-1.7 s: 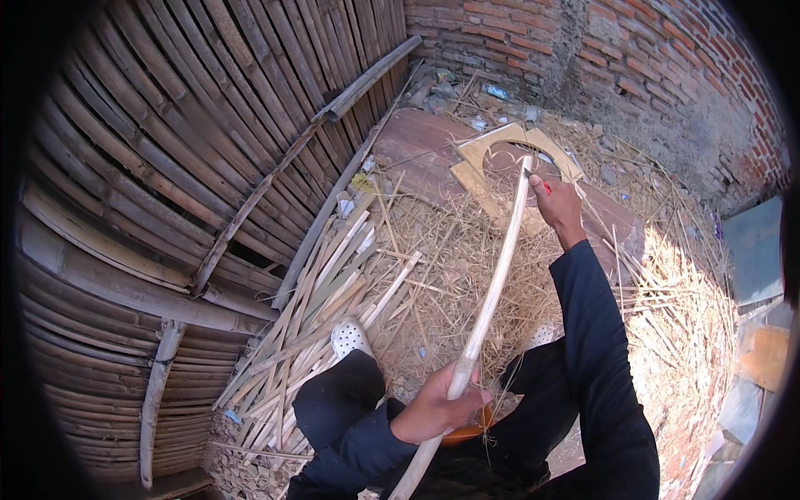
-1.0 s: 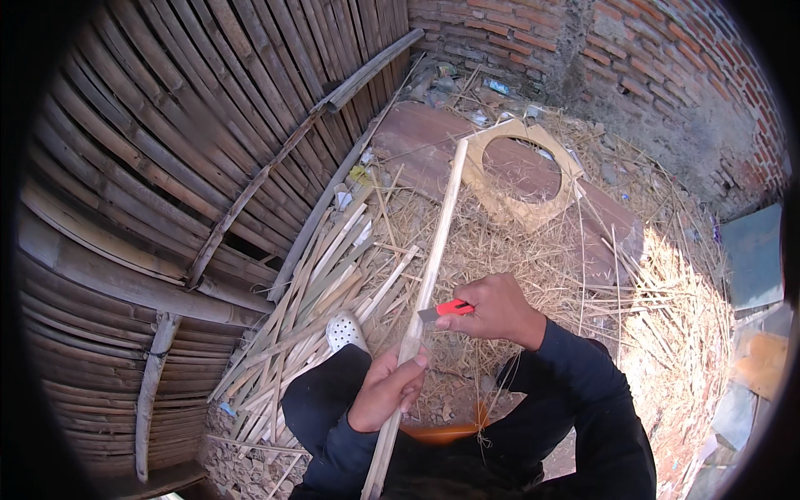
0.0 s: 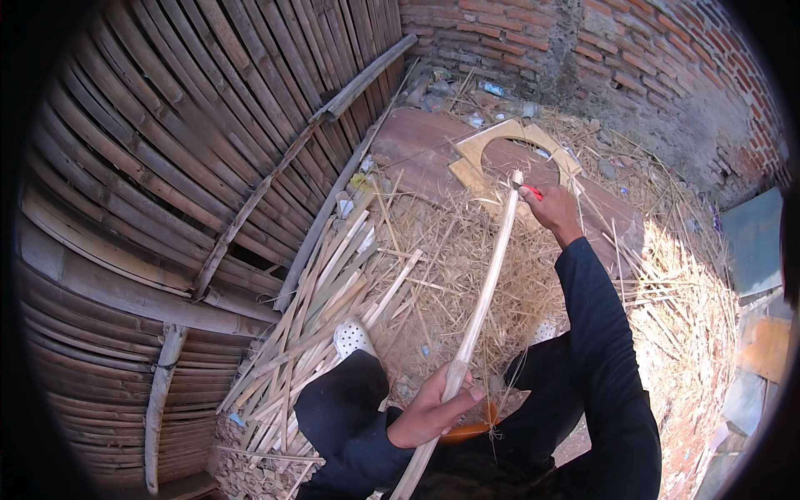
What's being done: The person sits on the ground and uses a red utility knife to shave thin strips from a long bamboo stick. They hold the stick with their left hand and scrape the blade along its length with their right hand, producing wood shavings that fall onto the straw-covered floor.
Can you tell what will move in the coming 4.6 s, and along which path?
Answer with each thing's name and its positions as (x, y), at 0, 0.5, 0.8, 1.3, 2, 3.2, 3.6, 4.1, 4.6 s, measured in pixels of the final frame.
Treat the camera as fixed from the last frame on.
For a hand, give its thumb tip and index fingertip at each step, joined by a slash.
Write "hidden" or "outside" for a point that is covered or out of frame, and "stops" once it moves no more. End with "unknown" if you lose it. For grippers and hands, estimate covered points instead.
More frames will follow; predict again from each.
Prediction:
long pale bamboo stick: (470, 340) (441, 331) (436, 327) (446, 331) (436, 320) (435, 315) (431, 322) (435, 326) (472, 355)
red utility knife: (530, 192) (496, 252) (461, 288) (492, 219) (468, 258) (465, 287) (457, 293) (474, 252) (538, 175)
left hand: (478, 391)/(474, 382) (445, 365)/(448, 375) (440, 362)/(444, 369) (442, 379)/(448, 373) (455, 391)/(450, 374) (449, 368)/(444, 360) (450, 377)/(440, 362) (455, 385)/(445, 366) (481, 429)/(473, 409)
right hand: (523, 186)/(541, 201) (479, 258)/(510, 267) (446, 312)/(472, 298) (467, 241)/(494, 250) (476, 232)/(503, 243) (447, 307)/(480, 287) (441, 313)/(476, 293) (457, 262)/(487, 252) (538, 178)/(551, 199)

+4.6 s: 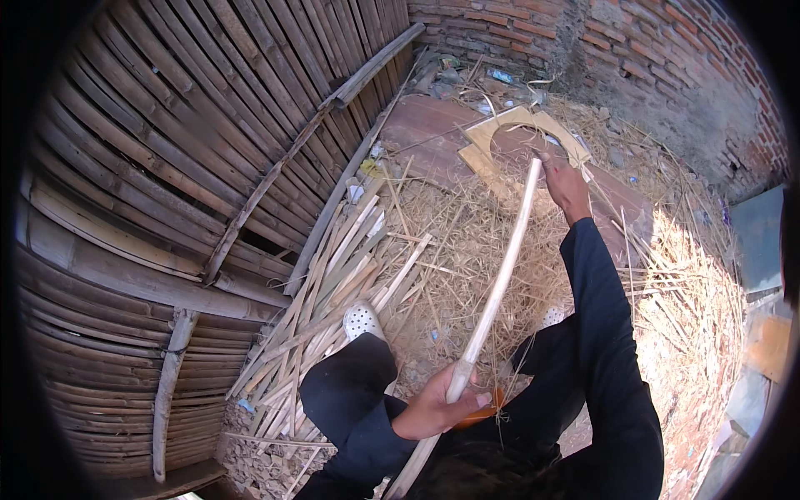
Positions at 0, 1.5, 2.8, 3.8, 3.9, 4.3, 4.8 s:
long pale bamboo stick: (479, 335) (438, 291) (486, 313) (442, 295) (439, 296) (440, 305) (443, 317)
red utility knife: (545, 159) (464, 276) (557, 160) (471, 251) (468, 246) (478, 226) (540, 170)
left hand: (487, 411)/(480, 390) (456, 318)/(458, 313) (487, 361)/(484, 368) (450, 315)/(455, 322) (450, 317)/(453, 324) (450, 332)/(451, 341) (448, 355)/(452, 365)
right hand: (545, 162)/(559, 183) (450, 299)/(483, 275) (548, 151)/(560, 178) (454, 270)/(487, 259) (453, 260)/(485, 250) (461, 237)/(488, 228) (533, 171)/(547, 199)

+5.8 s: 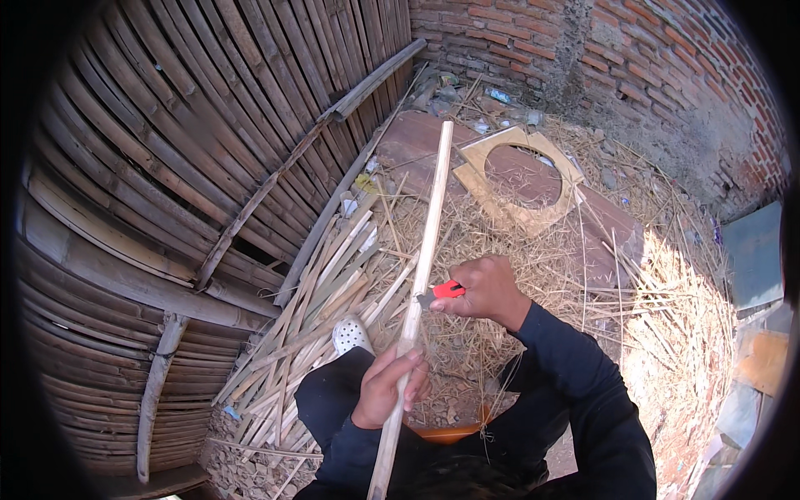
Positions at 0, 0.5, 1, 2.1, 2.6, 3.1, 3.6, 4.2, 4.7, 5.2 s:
long pale bamboo stick: (414, 312) (438, 326) (469, 352) (424, 333) (433, 341) (441, 342) (519, 382) (459, 319) (472, 346) (450, 355)
red utility knife: (445, 290) (489, 219) (548, 181) (453, 297) (477, 249) (496, 212) (574, 197) (553, 208) (571, 201) (574, 200)
left hand: (412, 350)/(423, 355) (433, 367)/(444, 375) (468, 392)/(467, 403) (432, 363)/(434, 360) (440, 388)/(437, 377) (439, 407)/(441, 390) (456, 453)/(458, 443) (449, 394)/(447, 387) (454, 419)/(453, 413) (448, 411)/(448, 404)
right hand: (429, 308)/(461, 290) (471, 227)/(495, 229) (543, 185)/(552, 201) (438, 313)/(469, 301) (459, 262)/(490, 256) (486, 215)/(508, 216) (555, 190)/(565, 208) (541, 201)/(543, 214) (574, 175)/(558, 181) (567, 205)/(572, 208)

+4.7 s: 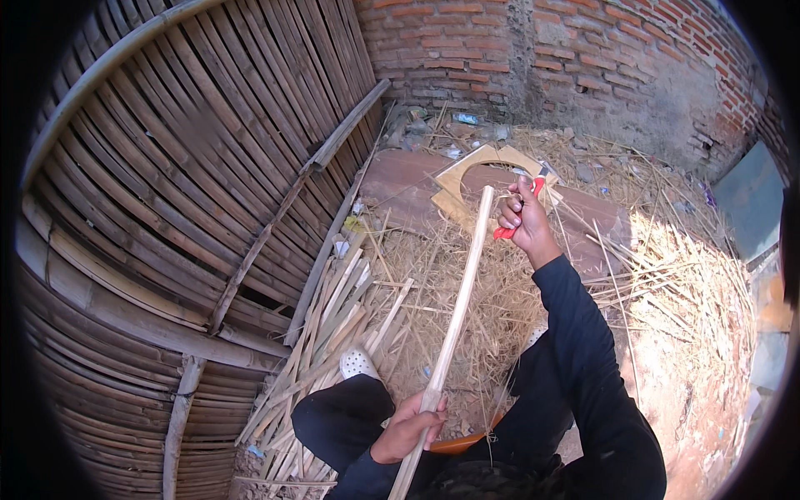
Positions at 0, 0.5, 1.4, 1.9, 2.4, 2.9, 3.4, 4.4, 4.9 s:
long pale bamboo stick: (448, 347) (427, 357) (394, 316) (386, 314) (415, 323) (411, 324) (412, 324) (397, 325) (422, 333)
red utility knife: (528, 201) (536, 200) (469, 244) (446, 256) (436, 282) (427, 322) (431, 317) (427, 283) (453, 244)
left hand: (441, 416)/(440, 411) (433, 408)/(433, 402) (403, 348)/(408, 337) (395, 345)/(401, 335) (425, 352)/(423, 346) (417, 357)/(416, 351) (420, 366)/(424, 359) (404, 371)/(413, 357) (420, 389)/(427, 372)
right hand: (525, 177)/(511, 186) (530, 207)/(538, 208) (456, 267)/(455, 221) (443, 276)/(456, 275) (419, 301)/(450, 295) (414, 331)/(444, 315) (420, 309)/(451, 303) (415, 291)/(443, 276) (434, 263)/(462, 260)

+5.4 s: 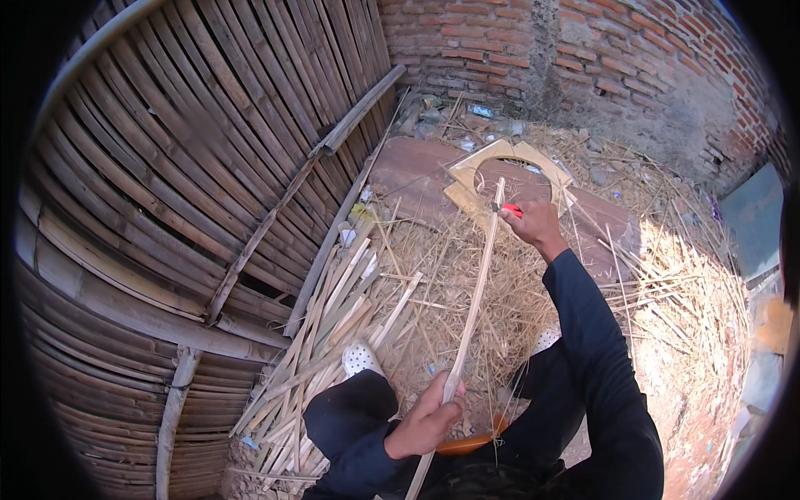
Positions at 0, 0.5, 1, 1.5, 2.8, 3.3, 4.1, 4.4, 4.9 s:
long pale bamboo stick: (466, 340) (422, 329) (433, 334) (439, 343) (490, 371) (429, 340) (473, 344) (400, 329) (412, 334)
red utility knife: (510, 210) (536, 203) (457, 285) (469, 252) (549, 198) (447, 334) (464, 263) (458, 299) (437, 322)
left hand: (458, 407)/(464, 391) (429, 371)/(438, 363) (440, 367)/(443, 353) (437, 381)/(434, 371) (462, 413)/(466, 399) (428, 378)/(439, 364) (451, 423)/(462, 405) (401, 384)/(411, 367) (414, 382)/(423, 364)
right hand: (499, 211)/(518, 215) (532, 204)/(550, 224) (442, 313)/(471, 301) (443, 281)/(475, 282) (538, 197)/(546, 217) (440, 337)/(468, 322) (447, 274)/(476, 281) (438, 315)/(466, 308) (426, 344)/(460, 315)

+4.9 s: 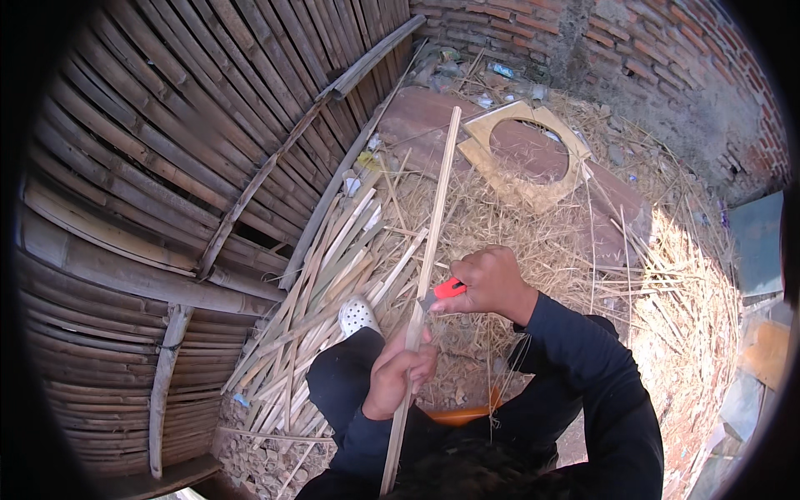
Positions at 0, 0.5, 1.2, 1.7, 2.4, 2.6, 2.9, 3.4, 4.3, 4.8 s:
long pale bamboo stick: (420, 302) (438, 311) (433, 308) (441, 304) (427, 309) (431, 317) (419, 311) (418, 313) (419, 318) (435, 324)
red utility knife: (446, 290) (473, 224) (543, 196) (465, 267) (440, 308) (456, 258) (436, 320) (434, 318) (445, 282) (476, 214)
left hand: (418, 356)/(430, 336) (433, 369)/(443, 347) (429, 372)/(436, 354) (433, 361)/(442, 344) (425, 371)/(433, 350) (428, 374)/(433, 351) (416, 370)/(423, 350) (413, 371)/(421, 352) (415, 372)/(424, 351) (431, 386)/(439, 366)
right hand: (433, 313)/(471, 285) (455, 239)/(487, 232) (531, 195)/(551, 220) (445, 300)/(478, 286) (433, 310)/(465, 295) (440, 277)/(473, 271) (424, 333)/(455, 313) (424, 321)/(458, 308) (429, 305)/(461, 290) (468, 212)/(497, 221)

